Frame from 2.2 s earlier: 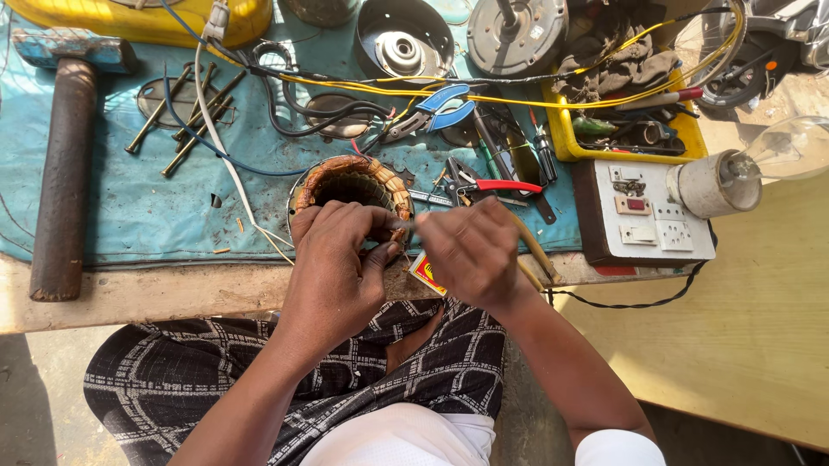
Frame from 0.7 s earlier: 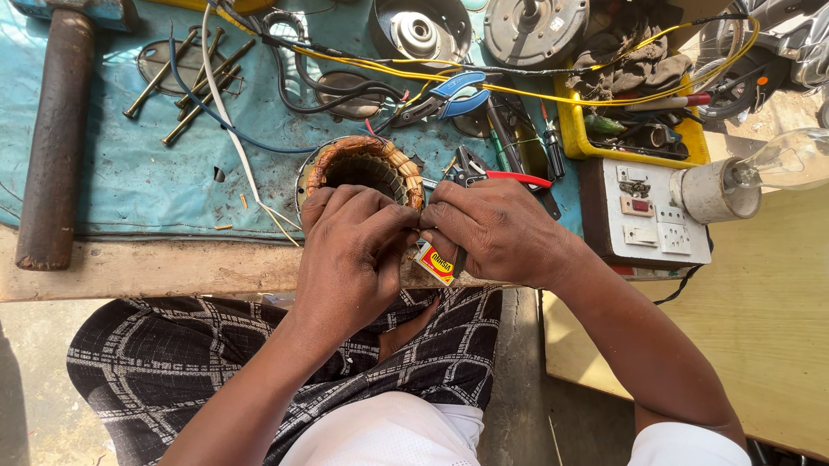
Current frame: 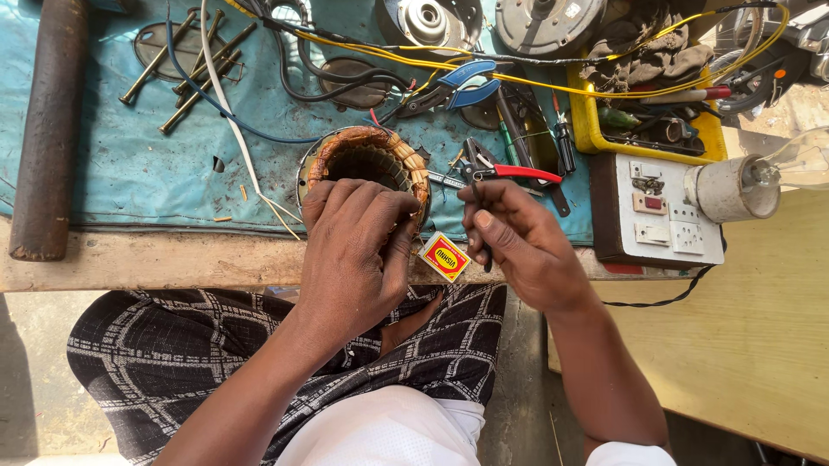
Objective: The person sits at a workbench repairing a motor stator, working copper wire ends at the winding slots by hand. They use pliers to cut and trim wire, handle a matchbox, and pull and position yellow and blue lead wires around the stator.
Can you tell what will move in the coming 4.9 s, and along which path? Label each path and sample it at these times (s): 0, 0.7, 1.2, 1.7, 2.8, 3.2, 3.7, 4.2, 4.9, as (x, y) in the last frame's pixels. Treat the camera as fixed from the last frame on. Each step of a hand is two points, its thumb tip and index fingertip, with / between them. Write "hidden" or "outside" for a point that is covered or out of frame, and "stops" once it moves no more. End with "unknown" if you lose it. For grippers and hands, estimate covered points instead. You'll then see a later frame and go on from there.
yellow, black and blue test lead with white plug: (503, 75) (503, 75) (503, 75) (503, 75) (503, 75) (503, 75) (503, 75) (503, 75) (458, 64)
small blue scraping blade: (481, 223) hidden hidden hidden hidden (500, 216) (510, 234) (500, 209) (454, 171)
left hand: (411, 224)/(413, 210) (409, 228)/(412, 211) (412, 227)/(416, 208) (412, 225)/(418, 204) (420, 213)/(423, 185) (432, 215)/(425, 206) (420, 243)/(436, 228) (325, 436)/(299, 432) (21, 448)/outside
right hand: (479, 220)/(464, 197) (434, 208)/(442, 203) (442, 205)/(445, 201) (445, 197)/(450, 191) (480, 182)/(493, 176) (524, 210)/(542, 202) (552, 238)/(569, 232) (513, 216)/(522, 207) (464, 106)/(479, 69)

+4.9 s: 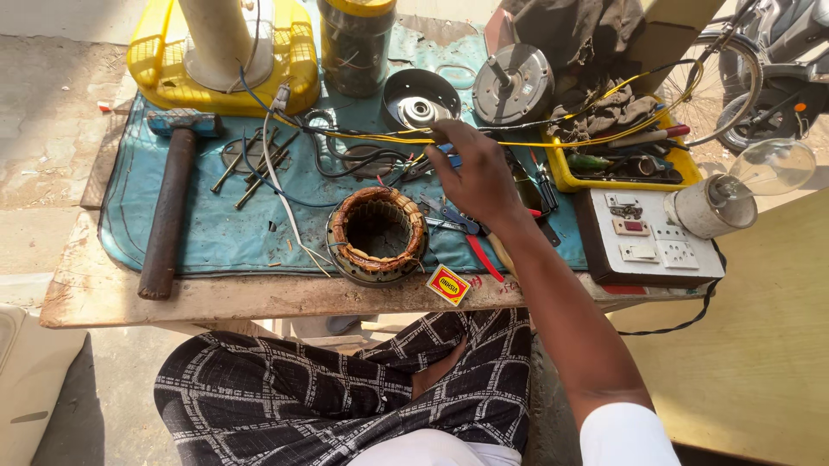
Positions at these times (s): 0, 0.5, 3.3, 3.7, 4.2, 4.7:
yellow, black and blue test lead with white plug: (447, 137) (455, 124) outside (630, 393) (569, 421) (563, 403)
left hand: (151, 410)/(125, 420) (141, 376)/(116, 384) outside (763, 253)/(779, 271) (552, 292)/(559, 300) (406, 313)/(419, 291)
right hand: (430, 151)/(435, 129) (312, 98)/(307, 77) outside (769, 316)/(755, 299) (785, 346)/(800, 320) (756, 223)/(770, 217)

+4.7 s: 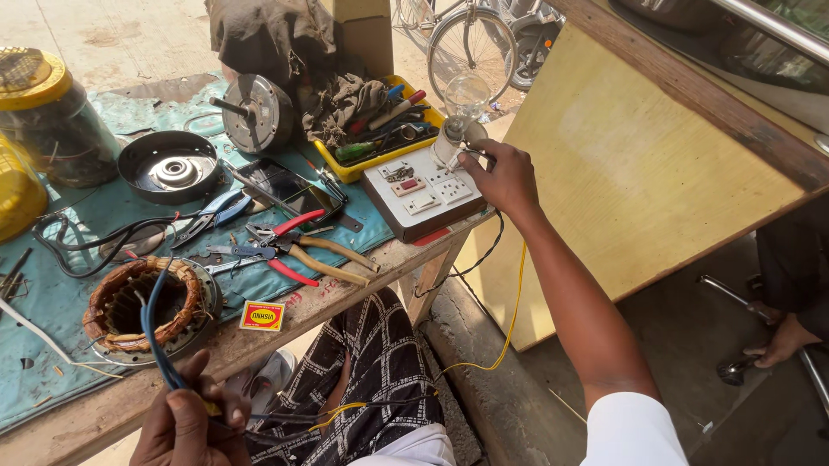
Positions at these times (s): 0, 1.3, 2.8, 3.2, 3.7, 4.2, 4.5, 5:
yellow, black and blue test lead with white plug: (440, 373) (395, 394) (332, 396) (326, 397) stops
left hand: (174, 394)/(196, 363) (217, 460)/(228, 431) (151, 435)/(171, 408) stops
right hand: (463, 158)/(473, 149) (436, 213)/(447, 199) (335, 332)/(336, 328) (321, 328)/(321, 323) (325, 322)/(327, 319) stops

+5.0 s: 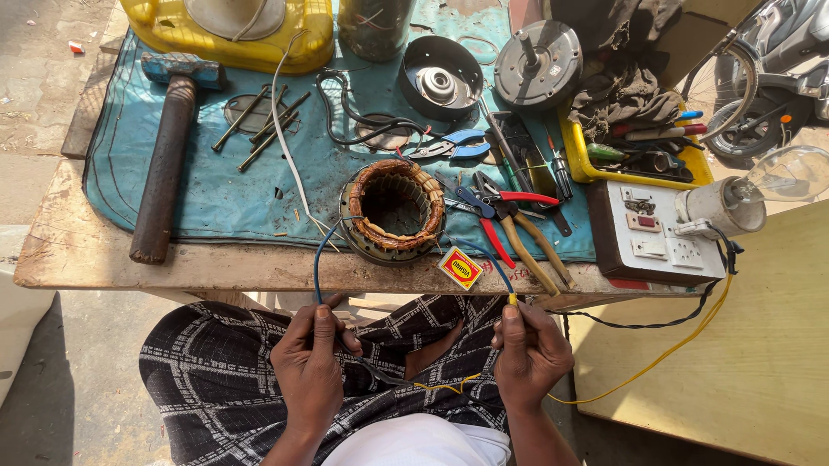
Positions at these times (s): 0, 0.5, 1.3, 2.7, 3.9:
yellow, black and blue test lead with white plug: (479, 377) (479, 378) (478, 377) (551, 377) (553, 382)
left hand: (327, 312)/(341, 298) (326, 314)/(341, 298) (325, 313)/(339, 299) (374, 357)/(388, 347) (386, 341)/(400, 331)
right hand: (509, 311)/(511, 306) (504, 311)/(505, 306) (503, 310)/(503, 306) (480, 361)/(487, 356) (412, 377)/(423, 366)

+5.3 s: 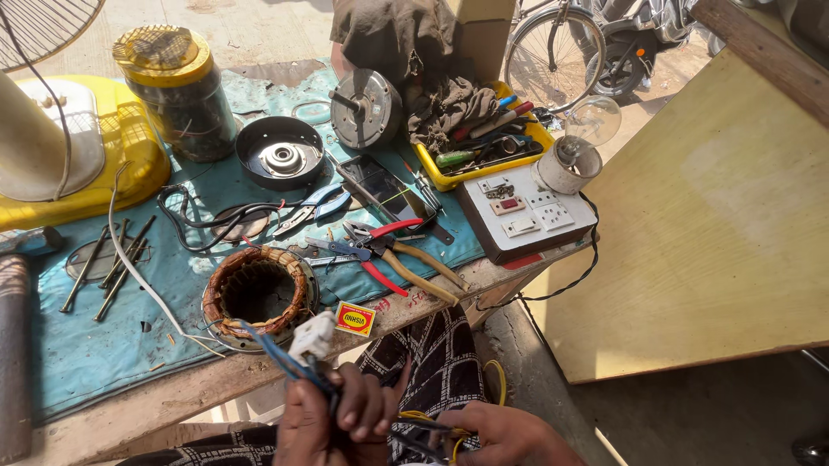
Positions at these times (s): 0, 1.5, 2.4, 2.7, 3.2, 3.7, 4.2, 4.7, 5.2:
yellow, black and blue test lead with white plug: (421, 425) (378, 156) stops
short yellow-sleeved stator lead with blue tip: hidden hidden (340, 319) (311, 312) (266, 301) (255, 303) (248, 308) (256, 311) (250, 317)
left hand: (296, 394)/(329, 386) (223, 311)/(223, 292) (317, 344)/(279, 313) (294, 322)/(280, 288) (280, 300)/(272, 291) (269, 299)/(265, 295) (268, 300)/(264, 304) (274, 306)/(263, 307) (266, 315)/(264, 314)
right hand: (454, 461)/(441, 440) (306, 302)/(294, 270) (316, 311)/(315, 300) (287, 310)/(283, 289) (300, 303)/(282, 269) (287, 310)/(282, 291) (284, 305)/(283, 299) (280, 310)/(283, 303) (279, 312)/(284, 308)

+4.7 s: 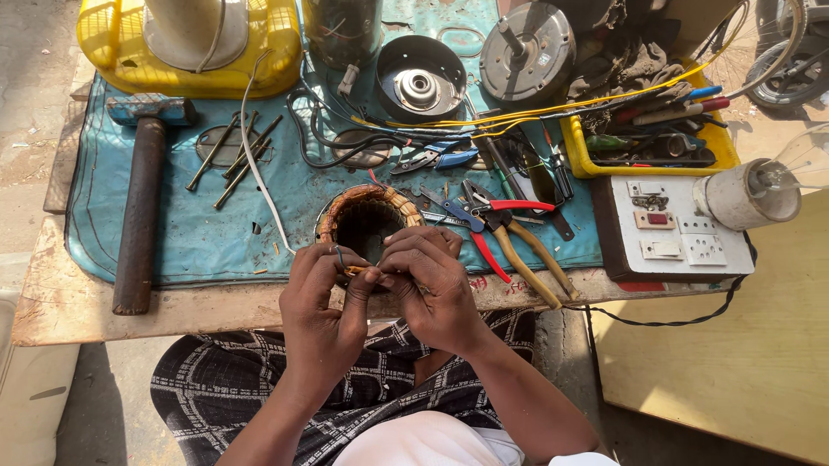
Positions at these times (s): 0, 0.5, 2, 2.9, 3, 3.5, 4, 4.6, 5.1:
red-handled wire cutters: (492, 217) (492, 217) (559, 270) (397, 358) (391, 373) (435, 379) (604, 345) (394, 338) (395, 334)
short yellow-sleeved stator lead with blue tip: (355, 269) (346, 272) (334, 309) (343, 310) (337, 300) (343, 296) (340, 305) (343, 307) (346, 309)
left hand: (373, 270)/(362, 267) (361, 273)/(360, 273) (355, 299)/(353, 302) (348, 307)/(361, 300) (340, 299)/(353, 296) (342, 299)/(356, 293) (358, 300)/(359, 296) (358, 299)/(358, 303) (363, 301)/(361, 306)
right hand: (377, 275)/(382, 270) (374, 275)/(381, 274) (527, 263)/(552, 260) (388, 327)/(410, 322) (379, 369)/(395, 324) (393, 378)/(402, 343) (523, 354)/(562, 299) (391, 376)/(363, 322) (389, 377)/(361, 327)

